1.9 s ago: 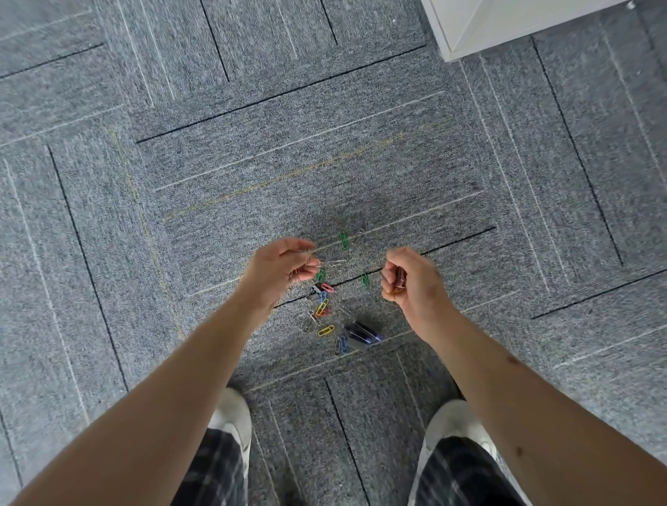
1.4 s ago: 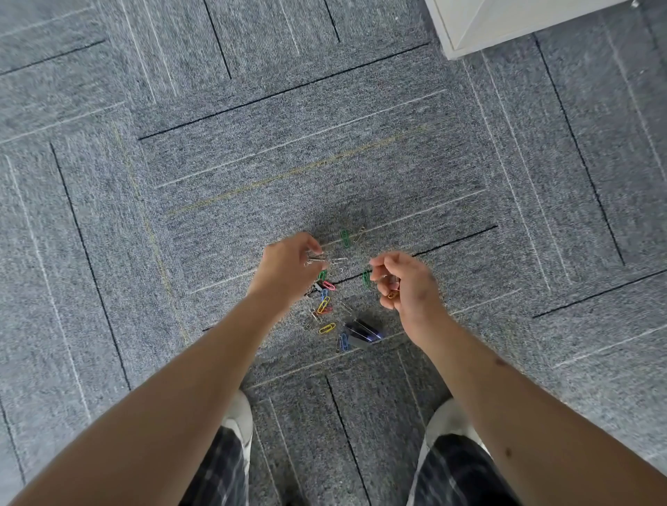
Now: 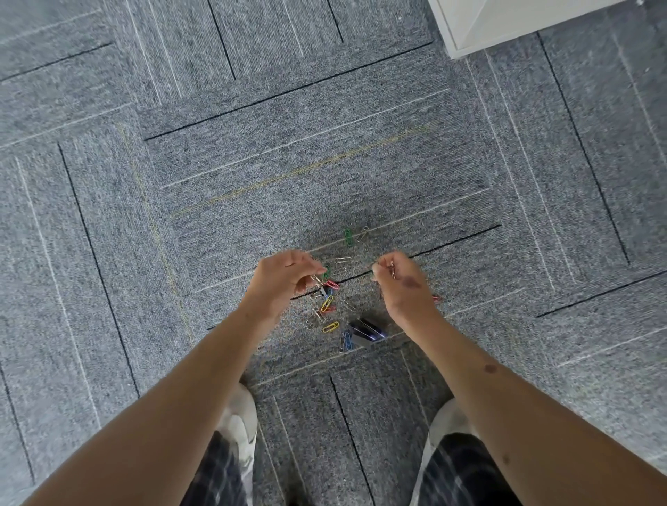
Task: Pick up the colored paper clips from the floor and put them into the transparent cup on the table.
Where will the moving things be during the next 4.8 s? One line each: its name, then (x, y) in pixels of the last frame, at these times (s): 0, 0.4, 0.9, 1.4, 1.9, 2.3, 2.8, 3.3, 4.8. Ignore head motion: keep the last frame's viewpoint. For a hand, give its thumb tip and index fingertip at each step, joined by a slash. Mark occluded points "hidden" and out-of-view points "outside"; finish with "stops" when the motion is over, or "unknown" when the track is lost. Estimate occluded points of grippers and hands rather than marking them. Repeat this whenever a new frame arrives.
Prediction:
small black binder clip: hidden hidden (324, 291) (323, 292) (327, 294) (303, 287) (294, 281) (302, 275) hidden
bunch of paper clips: (392, 270) (387, 277) (391, 277) (378, 286) (372, 291) hidden hidden hidden hidden
left hand: (317, 267)/(318, 270) (300, 267)/(309, 269) (324, 295)/(320, 275) (321, 295)/(318, 285) (324, 302)/(319, 291) (302, 293)/(297, 292) (294, 289)/(291, 290) (301, 285)/(300, 288) unknown
right hand: (377, 264)/(373, 272) (382, 269)/(368, 266) (366, 270)/(378, 281) (351, 286)/(353, 286) (348, 295)/(348, 292) (326, 309)/(329, 295) (324, 309)/(330, 306) (332, 310)/(334, 308) unknown

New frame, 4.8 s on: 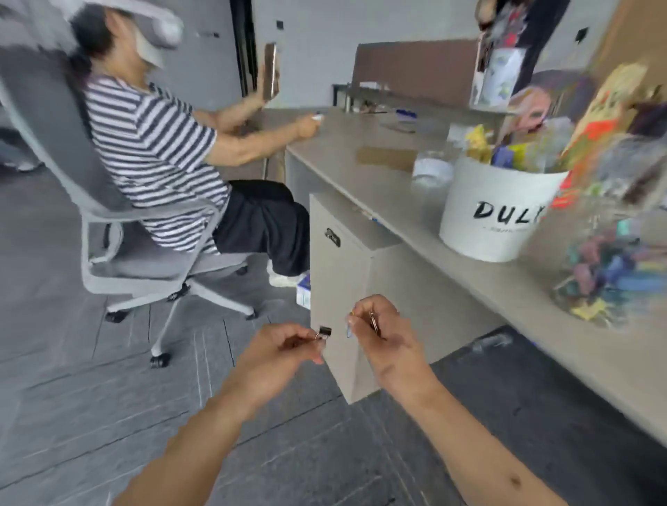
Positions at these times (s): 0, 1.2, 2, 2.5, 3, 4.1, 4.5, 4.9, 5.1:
bunch of paper clips: (373, 322) outside hidden hidden hidden hidden hidden hidden hidden
left hand: (324, 341)/(325, 345) (665, 219)/outside (644, 212)/(649, 175) (655, 219)/(645, 169) (500, 266)/(496, 234) outside/(298, 497) outside outside outside
right hand: (350, 316)/(355, 326) outside (662, 212)/(659, 200) outside/(644, 182) (638, 226)/(638, 172) outside outside outside outside

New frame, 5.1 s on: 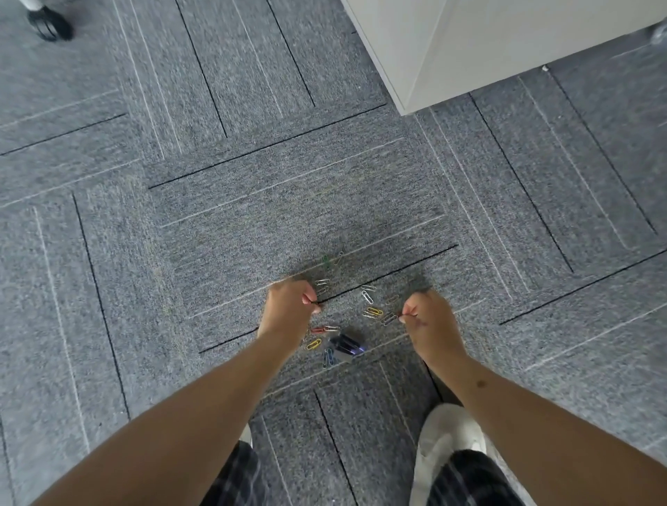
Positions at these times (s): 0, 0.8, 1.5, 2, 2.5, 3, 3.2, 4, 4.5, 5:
green paper clip: (326, 261) (326, 261) (326, 261) (326, 261) (326, 261) (324, 258) (328, 258) (344, 258) hidden hidden
left hand: (311, 301)/(315, 297) (316, 286)/(323, 285) (328, 286)/(329, 285) (331, 290)/(329, 291) (326, 271)/(331, 279) (337, 263)/(321, 253) (332, 262)/(328, 262) (341, 259)/(341, 257) (351, 275)/(348, 276) (351, 288)/(355, 289)
right hand: (404, 315)/(406, 316) (405, 308)/(404, 303) (388, 321)/(389, 313) (385, 322)/(389, 323) (391, 299)/(387, 297) (381, 290)/(386, 284) (365, 297)/(376, 286) (374, 293)/(379, 293) (388, 291)/(395, 288) (415, 296)/(412, 299)

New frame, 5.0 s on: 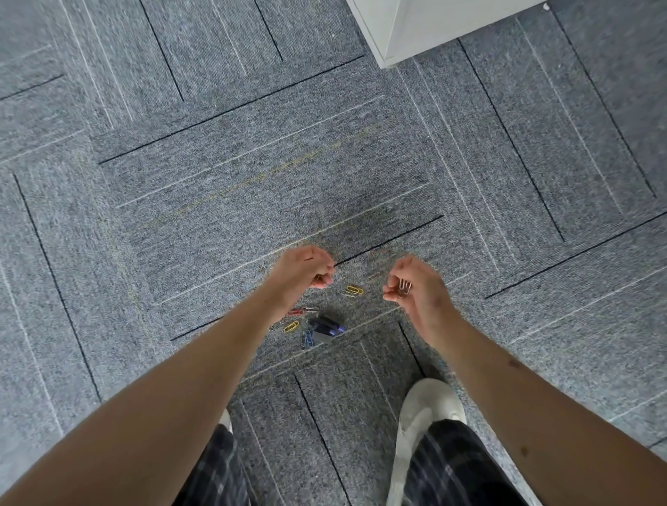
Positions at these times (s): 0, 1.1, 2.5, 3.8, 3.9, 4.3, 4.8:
left hand: (327, 267)/(332, 269) (355, 291)/(352, 281) (285, 317)/(278, 318) (265, 313)/(263, 313) (271, 320)/(261, 315) (274, 324)/(269, 318) (281, 325)/(278, 329)
right hand: (395, 274)/(391, 277) (377, 278)/(381, 279) (349, 305)/(334, 306) (315, 333)/(320, 323) (316, 332)/(321, 322) (318, 330)/(321, 328) (318, 326)/(318, 325)

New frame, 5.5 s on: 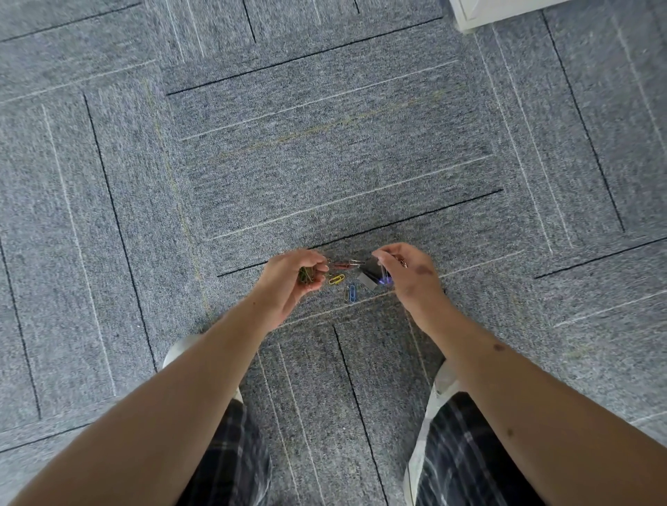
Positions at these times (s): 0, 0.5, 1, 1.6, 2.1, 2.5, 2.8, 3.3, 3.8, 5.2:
dark purple binder clip: (370, 275) (370, 275) (372, 277) (371, 285) (375, 276) (375, 281) (391, 280) hidden hidden hidden
red paper clip: (342, 266) (342, 266) (342, 266) (342, 266) (342, 266) (342, 266) (342, 266) (342, 266) (342, 266) (330, 283)
bunch of colored paper clips: (306, 275) hidden hidden (329, 277) (320, 286) (317, 273) hidden hidden hidden (311, 280)
left hand: (318, 262)/(323, 264) (317, 257)/(324, 262) (338, 279)/(330, 265) (336, 281)/(336, 281) (337, 273)/(339, 274) (324, 264)/(336, 259) (328, 262)/(322, 271) (324, 300)/(327, 295) (340, 275)/(340, 274) (321, 285)/(324, 283)
right hand: (380, 249)/(375, 254) (387, 257)/(380, 260) (359, 282)/(375, 273) (363, 287)/(370, 284) (360, 287)/(363, 284) (368, 268)/(372, 273) (382, 257)/(382, 271) (381, 275)/(369, 271) (379, 270)/(371, 269) (357, 268)/(360, 271)

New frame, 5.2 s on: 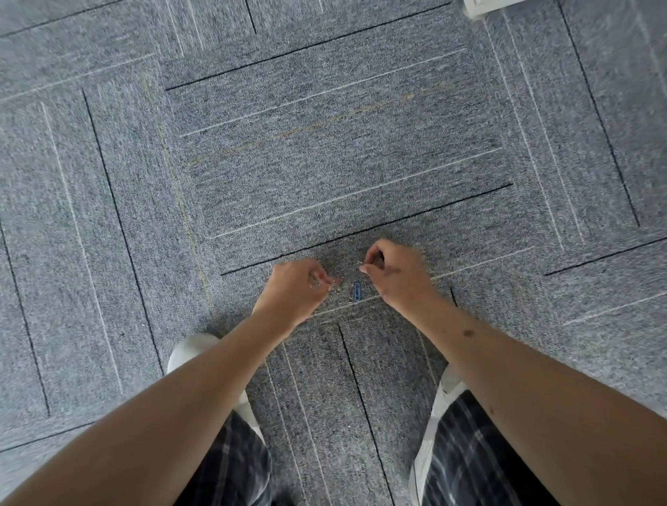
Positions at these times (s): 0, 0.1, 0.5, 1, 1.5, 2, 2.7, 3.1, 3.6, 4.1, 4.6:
bunch of colored paper clips: (315, 279) (316, 280) (330, 283) (321, 278) (299, 266) (300, 270) (296, 269) (296, 271) (303, 269) (323, 110) hidden
left hand: (326, 284)/(328, 282) (330, 286)/(331, 284) (345, 287)/(341, 284) (334, 282)/(333, 284) (318, 268)/(314, 269) (318, 271)/(314, 273) (316, 270)/(312, 272) (316, 273)/(312, 275) (323, 271)/(319, 273) (354, 114)/(342, 119) unknown
right hand: (361, 266)/(364, 269) (365, 268)/(369, 271) (374, 275)/(378, 278) (364, 292)/(362, 294) (353, 294)/(346, 289) (366, 294)/(367, 290) (353, 302)/(353, 292) (350, 301)/(351, 294) (357, 283)/(361, 281) (413, 114)/(423, 121) unknown

